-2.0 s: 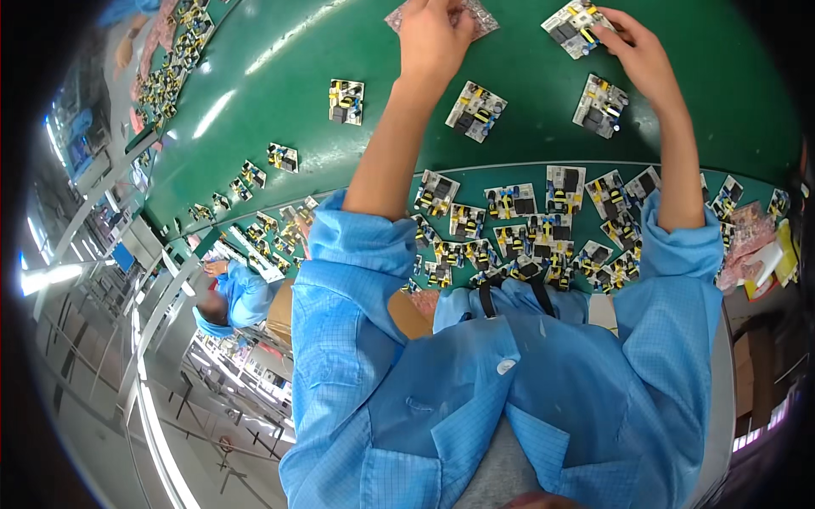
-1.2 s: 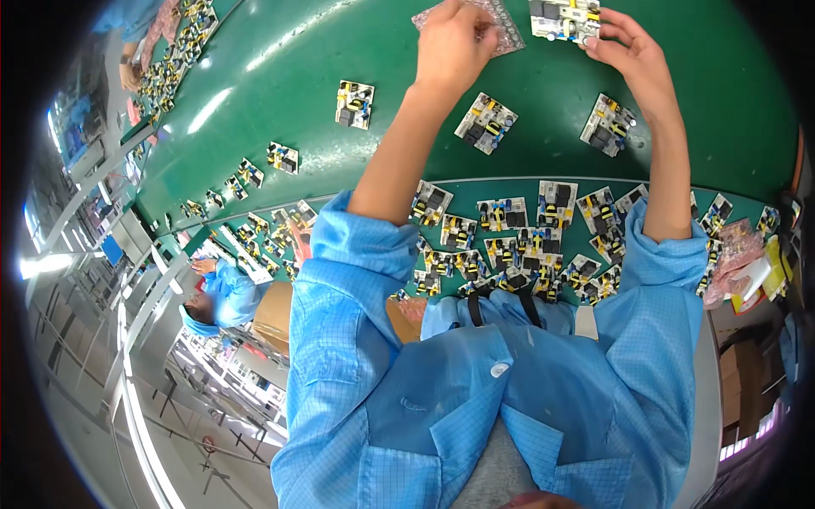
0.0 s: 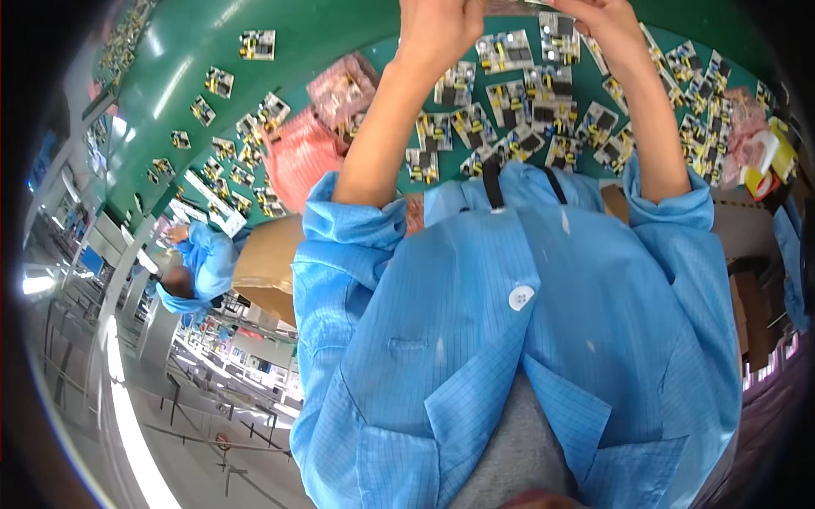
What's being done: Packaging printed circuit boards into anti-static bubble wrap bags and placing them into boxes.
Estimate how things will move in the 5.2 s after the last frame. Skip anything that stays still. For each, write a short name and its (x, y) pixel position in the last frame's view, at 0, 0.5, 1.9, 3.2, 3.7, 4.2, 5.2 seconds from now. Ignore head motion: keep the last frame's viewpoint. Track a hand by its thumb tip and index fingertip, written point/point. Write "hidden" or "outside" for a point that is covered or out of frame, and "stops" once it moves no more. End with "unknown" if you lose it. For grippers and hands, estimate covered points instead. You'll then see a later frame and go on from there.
white circuit board with yellow and black components: (522, 4) (482, 92) (439, 160) (342, 87) stops
pink bubble wrap bag: (500, 6) (468, 92) (436, 161) (340, 87) (346, 91) stops
white circuit board with yellow and black components: hidden hidden (644, 39) outside outside outside outside
pink bubble wrap bag: hidden hidden hidden hidden hidden (314, 155) outside
left hand: outside (466, 116)/(475, 112) (457, 142)/(461, 121) (326, 99)/(310, 87) (300, 168)/(281, 160) (316, 155)/(308, 145) outside
right hand: (551, 0)/outside (506, 107)/(512, 84) (472, 176)/(462, 145) outside outside outside outside

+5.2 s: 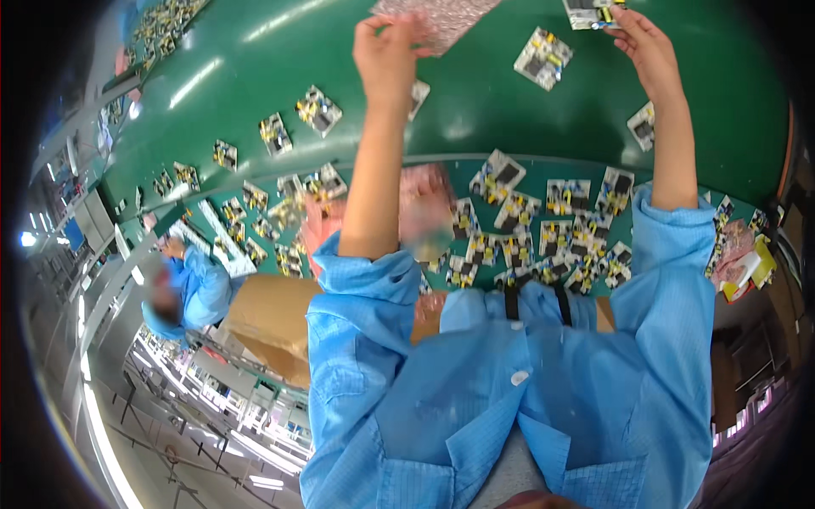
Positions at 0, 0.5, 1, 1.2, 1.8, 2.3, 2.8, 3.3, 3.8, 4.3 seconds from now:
white circuit board with yellow and black components: (593, 10) outside outside outside outside outside (590, 32) (578, 408) (502, 455) (374, 351)
pink bubble wrap bag: (436, 15) outside (459, 3) (465, 5) (473, 2) (486, 1) (520, 29) (539, 182) (492, 257) (384, 203)
left hand: (402, 17)/(395, 20) outside outside (490, 11)/(487, 8) (499, 10)/(500, 3) (503, 4)/outside (522, 38)/(525, 25) (553, 198)/(559, 191) (462, 268)/(429, 230) (354, 191)/(351, 179)
right hand: (619, 11)/(615, 16) (588, 9)/(584, 8) (601, 14)/(593, 11) (600, 19)/(594, 12) (582, 15)/(584, 5) (567, 29)/(568, 12) (573, 55)/(573, 35) (570, 193)/(572, 166) (529, 269)/(527, 236) (401, 215)/(400, 183)

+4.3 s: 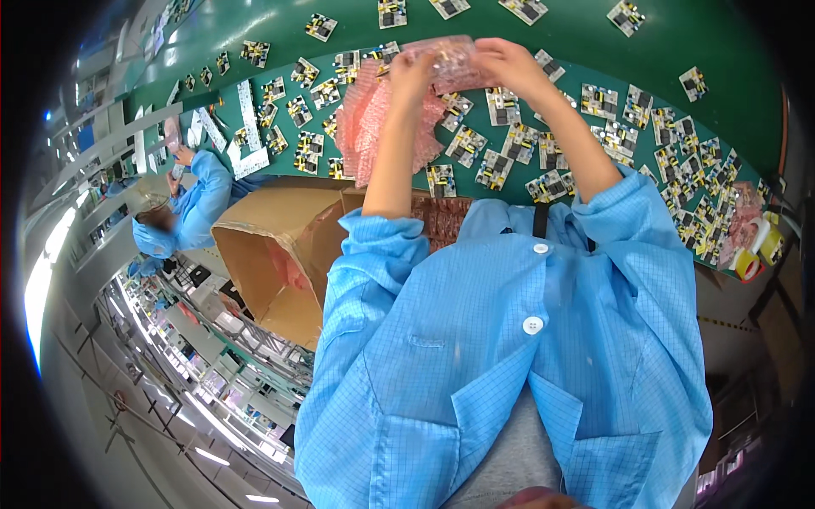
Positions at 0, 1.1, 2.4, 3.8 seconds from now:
pink bubble wrap bag: (448, 64) (472, 76) hidden hidden
white circuit board with yellow and black components: hidden hidden (697, 88) (718, 106)
stack of circuit boards in pink bubble bags: (452, 76) (475, 78) (477, 67) (465, 63)
left hand: (425, 50)/(421, 48) (467, 91)/(457, 48) (476, 54)/(476, 58) (391, 103)/(382, 106)
right hand: (469, 58)/(469, 48) (666, 354)/(664, 336) (498, 57)/(498, 58) (718, 112)/(730, 126)

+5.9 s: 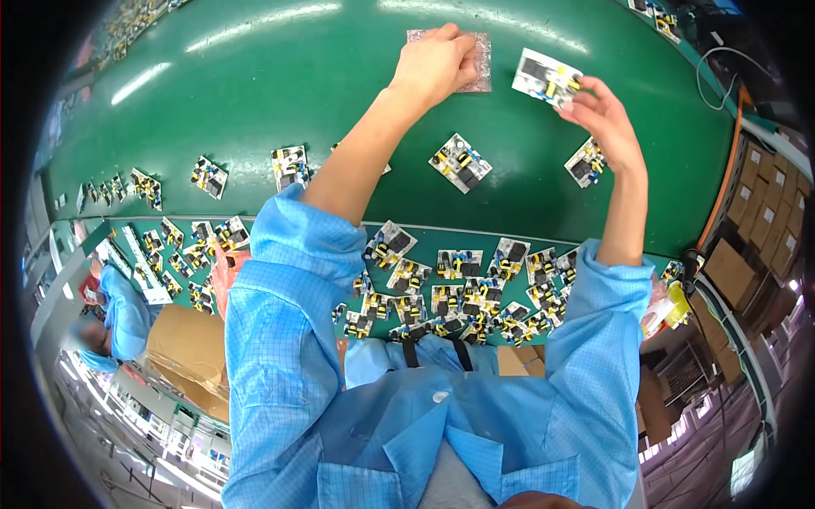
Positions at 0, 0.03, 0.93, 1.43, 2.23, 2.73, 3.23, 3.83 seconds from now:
white circuit board with yellow and black components: (548, 79) (541, 76) (490, 185) (416, 356) (374, 435) (338, 441) (286, 388) (301, 273)
pink bubble wrap bag: (450, 61) (449, 62) (456, 158) (396, 312) (369, 358) (359, 363) (312, 307) (333, 218)
stack of circuit boards in pink bubble bags: (305, 250) (305, 250) (305, 250) (305, 250) (305, 250) (305, 250) (305, 250) (315, 226)
left hand: (466, 62)/(465, 56) (465, 64)/(464, 58) (468, 165)/(471, 154) (406, 310)/(408, 305) (373, 359)/(371, 368) (366, 382)/(360, 382) (324, 320)/(297, 298) (302, 221)/(304, 217)
right hand: (569, 107)/(568, 87) (563, 99)/(561, 79) (507, 177)/(529, 138) (448, 307)/(469, 261) (409, 365)/(430, 327) (391, 372)/(403, 334) (337, 326)/(340, 287) (327, 219)/(343, 201)

